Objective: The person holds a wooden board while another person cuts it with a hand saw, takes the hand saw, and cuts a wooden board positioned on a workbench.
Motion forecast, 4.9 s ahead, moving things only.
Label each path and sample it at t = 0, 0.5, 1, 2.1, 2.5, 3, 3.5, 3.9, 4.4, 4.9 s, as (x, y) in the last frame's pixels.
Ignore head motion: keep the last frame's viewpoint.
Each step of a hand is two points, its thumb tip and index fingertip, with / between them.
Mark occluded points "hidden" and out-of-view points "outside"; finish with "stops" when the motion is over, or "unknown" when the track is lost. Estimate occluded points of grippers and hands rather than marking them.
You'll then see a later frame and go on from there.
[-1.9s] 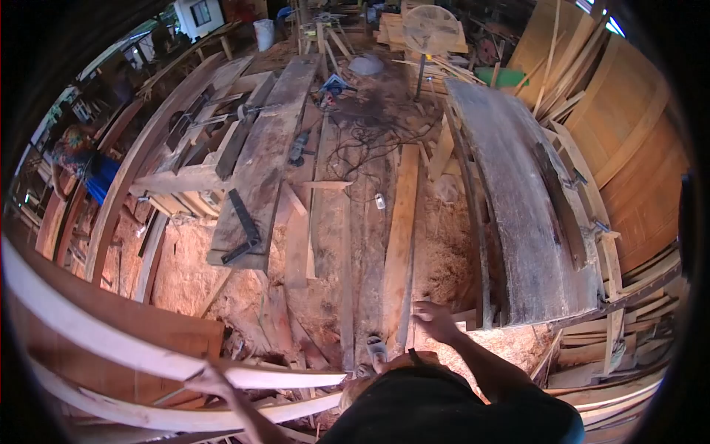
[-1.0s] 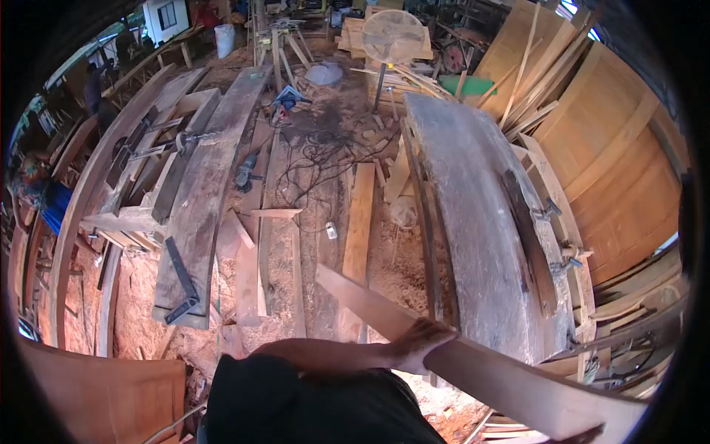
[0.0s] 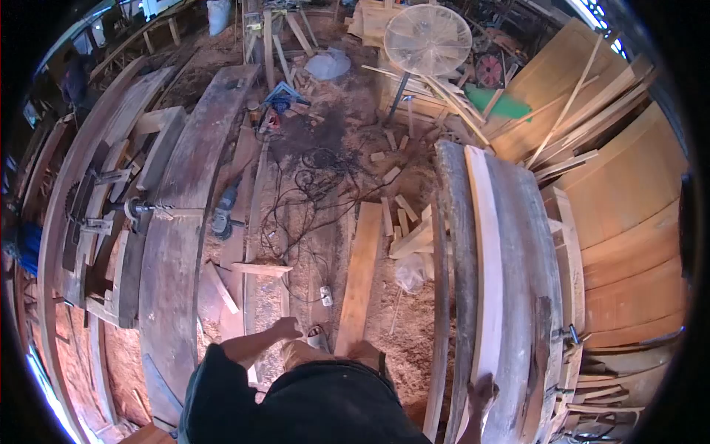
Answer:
long pale wooden plank: (489, 294) (494, 254) (494, 254) hidden hidden hidden hidden hidden hidden hidden
left hand: (306, 338)/(302, 325) (339, 267)/(330, 264) (317, 209)/(318, 222) (312, 93)/(311, 99) (319, 60)/(317, 65) (329, 43)/(328, 47) (329, 38)/(327, 44) (343, 28)/(338, 31) (354, 24)/(350, 29) (351, 19)/(349, 23)
right hand: (469, 391)/(493, 376) (478, 277)/(495, 267) (440, 149)/(444, 141) (356, 87)/(357, 90) (352, 65)/(354, 67) (350, 45)/(350, 48) (361, 60)/(363, 62) (369, 21)/(368, 25) (380, 17)/(379, 18) (375, 11)/(375, 12)

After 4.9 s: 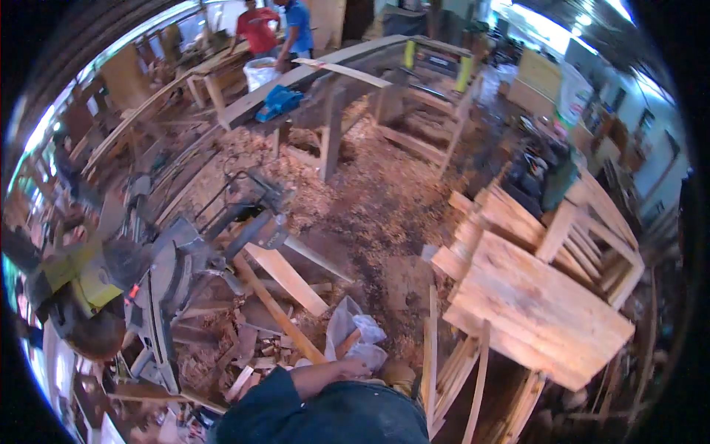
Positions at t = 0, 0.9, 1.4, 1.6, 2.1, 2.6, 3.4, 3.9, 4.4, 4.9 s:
left hand: (373, 373)/(368, 371) (376, 220)/(376, 223) (342, 181)/(341, 187) (324, 176)/(323, 183) (267, 159)/(256, 172) (235, 167)/(233, 173) (191, 178)/(192, 183) (177, 178)/(179, 186) (152, 155)/(148, 165) (139, 154)/(138, 164)
right hand: (445, 407)/(444, 406) (409, 191)/(410, 193) (357, 151)/(357, 151) (332, 133)/(333, 134) (251, 103)/(249, 103) (230, 111)/(231, 106) (215, 111)/(219, 103) (202, 150)/(206, 151) (174, 132)/(176, 133) (164, 138)/(167, 138)

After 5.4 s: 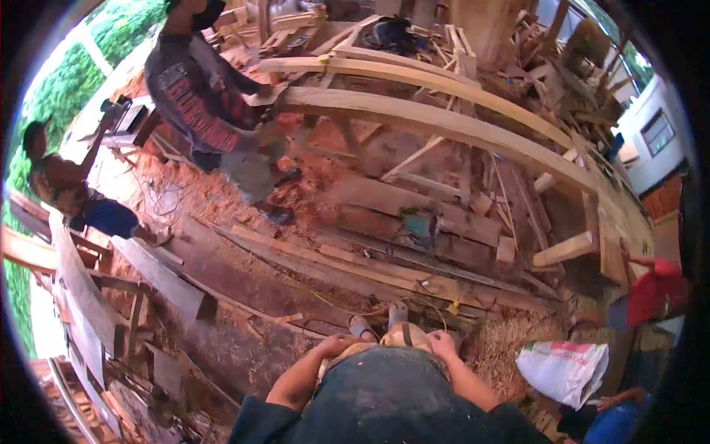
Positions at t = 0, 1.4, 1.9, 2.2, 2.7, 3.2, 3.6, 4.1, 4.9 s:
left hand: (356, 343)/(354, 340) (332, 317)/(331, 323) (364, 284)/(359, 295) (375, 256)/(370, 269) (382, 233)/(377, 245) (361, 99)/(354, 96) (360, 88)/(350, 88) (360, 92)/(350, 94) (361, 93)/(350, 96)
right hand: (427, 335)/(431, 335) (387, 150)/(393, 139) (394, 120)/(383, 95) (393, 117)/(383, 95) stops

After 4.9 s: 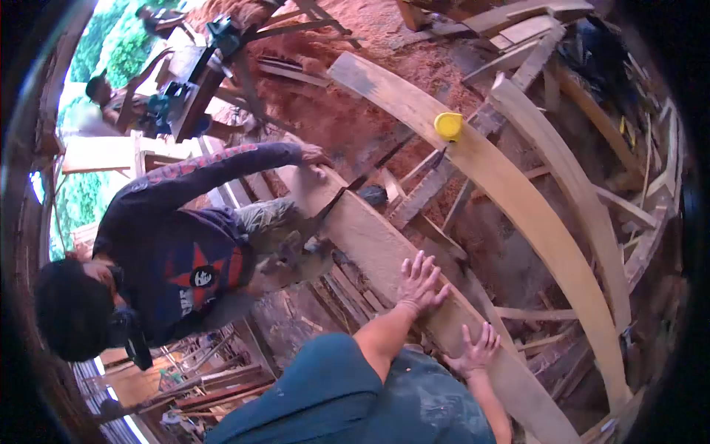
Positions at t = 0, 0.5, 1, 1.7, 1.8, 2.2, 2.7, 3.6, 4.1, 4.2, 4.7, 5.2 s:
left hand: (448, 288)/(436, 268) (447, 287)/(435, 268) (448, 287)/(435, 268) (446, 286)/(435, 268) (446, 286)/(434, 268) (446, 286)/(434, 268) (446, 286)/(435, 268) (430, 333)/(431, 309) (360, 368)/(360, 359) (376, 373)/(384, 365) (411, 241)/(408, 210) (475, 74)/(461, 52)
right hand: (446, 355)/(467, 326) (443, 353)/(463, 325) (444, 355)/(465, 325) (441, 354)/(463, 325) (442, 354)/(464, 326) (444, 351)/(464, 325) (443, 355)/(464, 325) (442, 357)/(462, 330) (440, 364)/(463, 338) (440, 364)/(464, 338) (447, 329)/(478, 314) (452, 307)/(468, 310)

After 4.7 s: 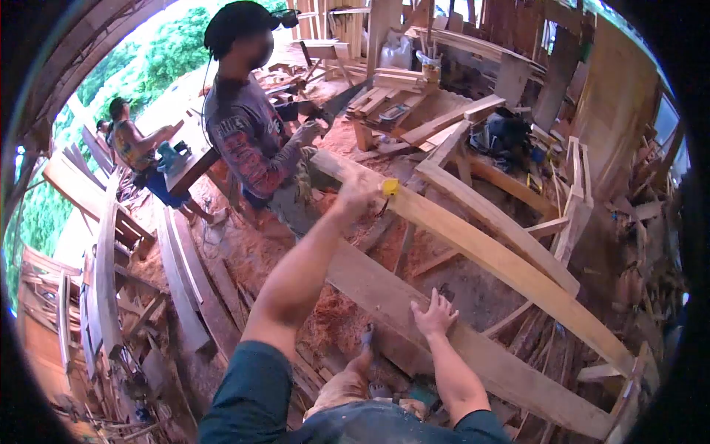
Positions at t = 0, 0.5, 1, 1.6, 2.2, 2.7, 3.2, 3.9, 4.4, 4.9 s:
hand saw with dark handle: (336, 105) (336, 105) (336, 105) (336, 105) (336, 105) (336, 105) (336, 105) (335, 201) (196, 401) hidden
left hand: (379, 189)/(375, 180) (402, 137)/(396, 129) (411, 125)/(406, 119) (413, 153)/(411, 155) (407, 279)/(401, 276) (378, 265)/(377, 259) (358, 244)/(359, 242) (307, 222)/(316, 224) (207, 409)/(216, 405) outside
right hand: (413, 306)/(435, 292) (413, 292)/(426, 297) (411, 292)/(425, 295) (411, 291)/(426, 294) (453, 313)/(463, 319) (427, 297)/(442, 311) (417, 289)/(435, 283) (414, 292)/(425, 294) (415, 352)/(423, 338) outside

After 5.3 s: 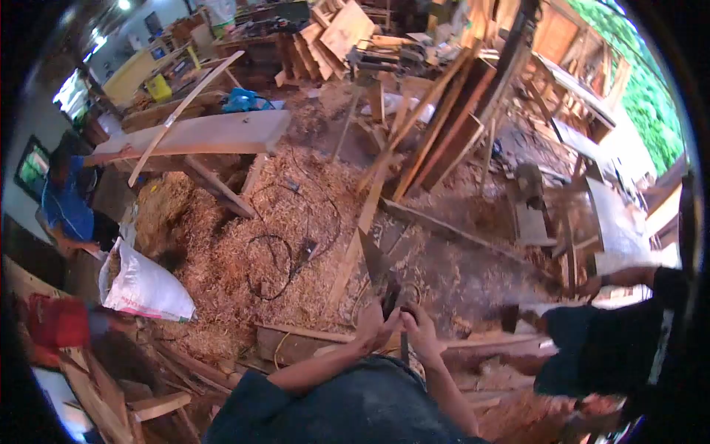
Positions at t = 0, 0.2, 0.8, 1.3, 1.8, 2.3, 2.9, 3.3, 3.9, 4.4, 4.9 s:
hand saw with dark handle: (379, 270) (366, 216) (347, 107) (347, 34) (341, 24) (369, 52) (408, 67) (414, 77) (467, 83) (503, 101) (539, 113)
left hand: (399, 310)/(388, 301) (395, 253)/(387, 242) (330, 125)/(327, 129) (305, 79)/(303, 82) (287, 61)/(287, 63) (305, 29)/(304, 31) (345, 18)/(348, 21) (377, 16)/(381, 20) (444, 25)/(449, 29) (489, 41)/(495, 46) (555, 61)/(556, 62)
right hand: (402, 316)/(405, 308) (386, 240)/(386, 238) (365, 95)/(366, 97) (335, 36)/(334, 36) (321, 26)/(321, 27) (345, 25)/(345, 27) (364, 29)/(362, 31) (390, 35)/(388, 37) (449, 41)/(447, 42) (493, 59)/(492, 60) (537, 75)/(537, 78)

